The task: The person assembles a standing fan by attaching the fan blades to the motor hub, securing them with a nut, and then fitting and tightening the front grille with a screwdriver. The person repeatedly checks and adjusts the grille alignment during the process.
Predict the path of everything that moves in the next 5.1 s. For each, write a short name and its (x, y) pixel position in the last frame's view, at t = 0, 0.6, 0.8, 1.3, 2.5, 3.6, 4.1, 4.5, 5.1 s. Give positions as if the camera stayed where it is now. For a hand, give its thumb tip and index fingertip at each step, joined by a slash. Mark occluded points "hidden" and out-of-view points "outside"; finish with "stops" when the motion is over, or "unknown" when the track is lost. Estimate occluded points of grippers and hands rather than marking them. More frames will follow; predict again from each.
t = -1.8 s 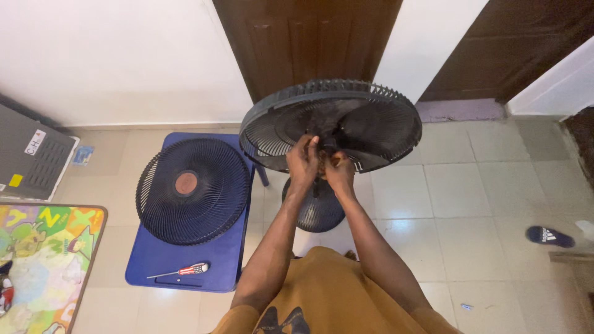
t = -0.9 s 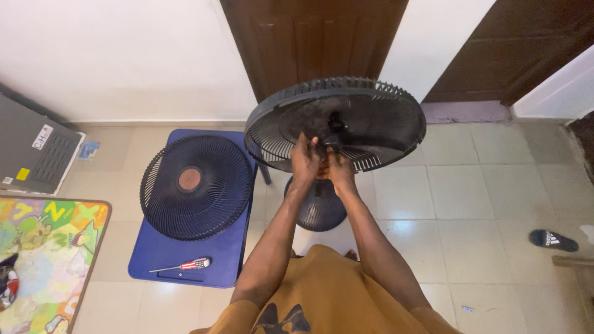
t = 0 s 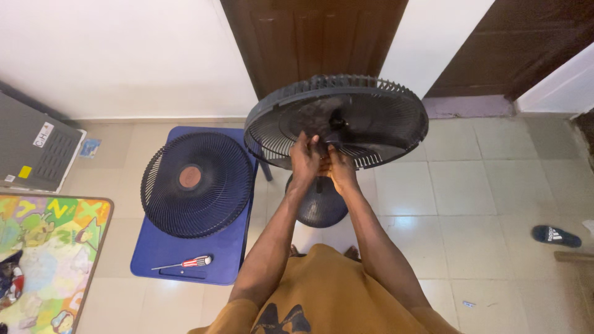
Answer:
left hand: (313, 137)/(312, 139) (311, 137)/(311, 139) (311, 137)/(310, 140) (311, 137)/(310, 140) (300, 162)/(302, 162) (330, 135)/(325, 126) (272, 163)/(277, 161) (292, 159)/(296, 164) (284, 152)/(294, 156)
right hand: (332, 146)/(322, 156) (332, 146)/(319, 153) (335, 148)/(320, 153) (331, 147)/(321, 156) (341, 164)/(340, 165) (341, 175)/(338, 174) (337, 178)/(334, 179) (337, 180)/(334, 181) (340, 183)/(338, 185)

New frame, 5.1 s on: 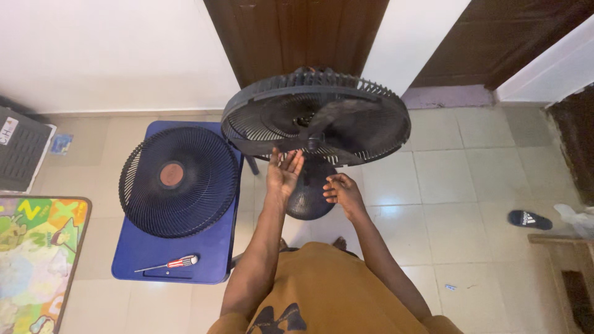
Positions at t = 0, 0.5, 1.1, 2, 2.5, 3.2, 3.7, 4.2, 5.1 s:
left hand: (273, 148)/(282, 152) (276, 140)/(276, 141) (295, 157)/(297, 159) (281, 139)/(280, 143) (290, 165)/(294, 162) (302, 150)/(307, 151) (288, 140)/(300, 147) (289, 138)/(289, 144) (293, 143)/(291, 148)
right hand: (330, 179)/(328, 181) (331, 165)/(329, 160) (327, 175)/(324, 173) (334, 157)/(342, 146) (325, 172)/(323, 166) (318, 160)/(318, 158) (307, 143)/(312, 152) (312, 144)/(310, 156) (314, 145)/(315, 155)

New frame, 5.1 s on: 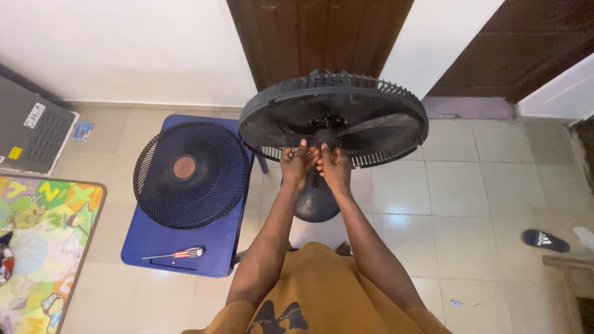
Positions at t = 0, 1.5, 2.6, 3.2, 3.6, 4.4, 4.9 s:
black front fan grille with copper centre: (187, 173) (142, 149) (128, 144) (95, 206) (202, 177) (308, 137) (306, 132)
dark fan blades: (326, 135) (328, 123) (328, 123) (328, 123) (328, 123) hidden hidden
left hand: (303, 142)/(300, 148) (146, 208)/(149, 209) (108, 200)/(119, 205) (37, 282)/(43, 280) (116, 223)/(124, 205) (209, 138)/(215, 128) (217, 125)/(219, 116)
right hand: (323, 145)/(323, 155) (210, 159)/(218, 152) (183, 124)/(199, 117) (192, 173)/(202, 148) (318, 177)/(319, 160) (403, 166)/(393, 160) (395, 155)/(387, 153)

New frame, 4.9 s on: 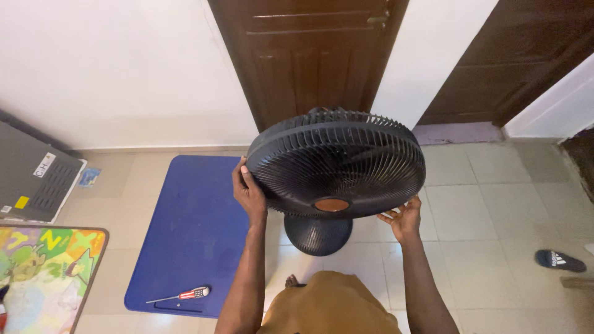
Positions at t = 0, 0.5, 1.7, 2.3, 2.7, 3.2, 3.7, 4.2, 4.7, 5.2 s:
black standing fan with rear grille: (330, 144) (330, 144) (330, 150) (330, 149) (331, 152) (330, 151) (330, 153) stops
right hand: (414, 192)/(405, 190) (409, 194)/(399, 188) (427, 178)/(412, 165) (415, 173)/(422, 156) (417, 174)/(423, 154) (413, 184)/(423, 159) (416, 174)/(423, 156) (418, 181)/(422, 162) (427, 178)/(417, 173) (431, 182)/(415, 177)

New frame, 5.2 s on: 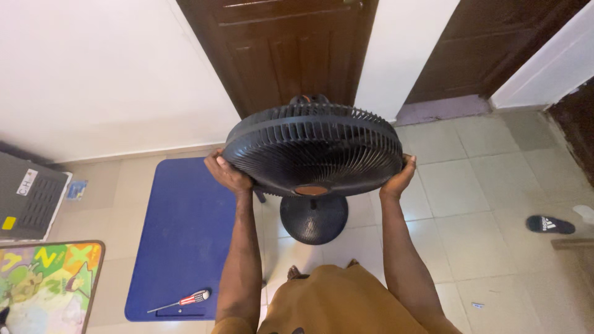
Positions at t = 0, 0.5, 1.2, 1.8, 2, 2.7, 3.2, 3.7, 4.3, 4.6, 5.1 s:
left hand: (219, 159)/(223, 152) (210, 162)/(225, 151) (222, 184)/(236, 165) (247, 189)/(256, 168) (247, 191)/(255, 169) (220, 180)/(241, 160) (241, 152)/(235, 137) (242, 154)/(235, 141) (345, 148)/(323, 118) (383, 157)/(380, 115) (392, 165)/(389, 135)
right hand: (415, 160)/(400, 156) (395, 169)/(386, 157) (390, 166)/(382, 156) (302, 134)/(314, 105) (301, 132)/(311, 111) (387, 156)/(408, 137) (405, 168)/(391, 153) (399, 164)/(390, 145) (409, 156)/(396, 146) (380, 168)/(407, 141) (381, 167)/(399, 145)

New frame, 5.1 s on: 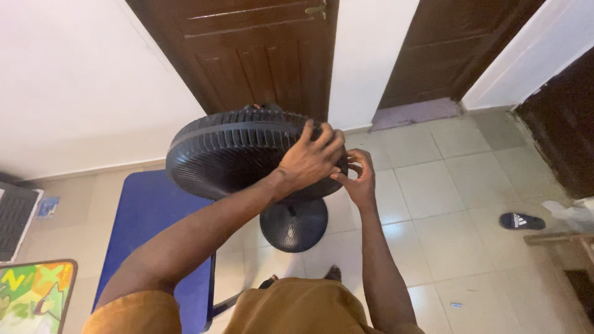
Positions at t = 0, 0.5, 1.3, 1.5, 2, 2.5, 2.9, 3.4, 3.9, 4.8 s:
black front fan grille with copper centre: (254, 164) (252, 161) (253, 162) (256, 162) (257, 167) (261, 164) (277, 163) (271, 167) (249, 174) (252, 165)
black standing fan with rear grille: (259, 147) (257, 144) (256, 146) (258, 146) (259, 150) (262, 146) (271, 146) (266, 150) (248, 156) (250, 149)
left hand: (335, 172)/(330, 142) (350, 169)/(338, 143) (349, 161)/(344, 143) (349, 155)/(345, 140) (337, 151)/(329, 138) (341, 156)/(335, 148) (177, 151)/(182, 143) (174, 154)/(179, 143) (154, 186)/(170, 167) (153, 169)/(174, 154)
right hand: (330, 175)/(347, 151) (328, 177)/(344, 153) (333, 169)/(343, 144) (336, 167)/(355, 140) (321, 196)/(339, 153) (318, 199)/(318, 183) (316, 197)/(313, 188) (316, 203)/(316, 188) (319, 151)/(321, 129) (328, 128)/(322, 118)

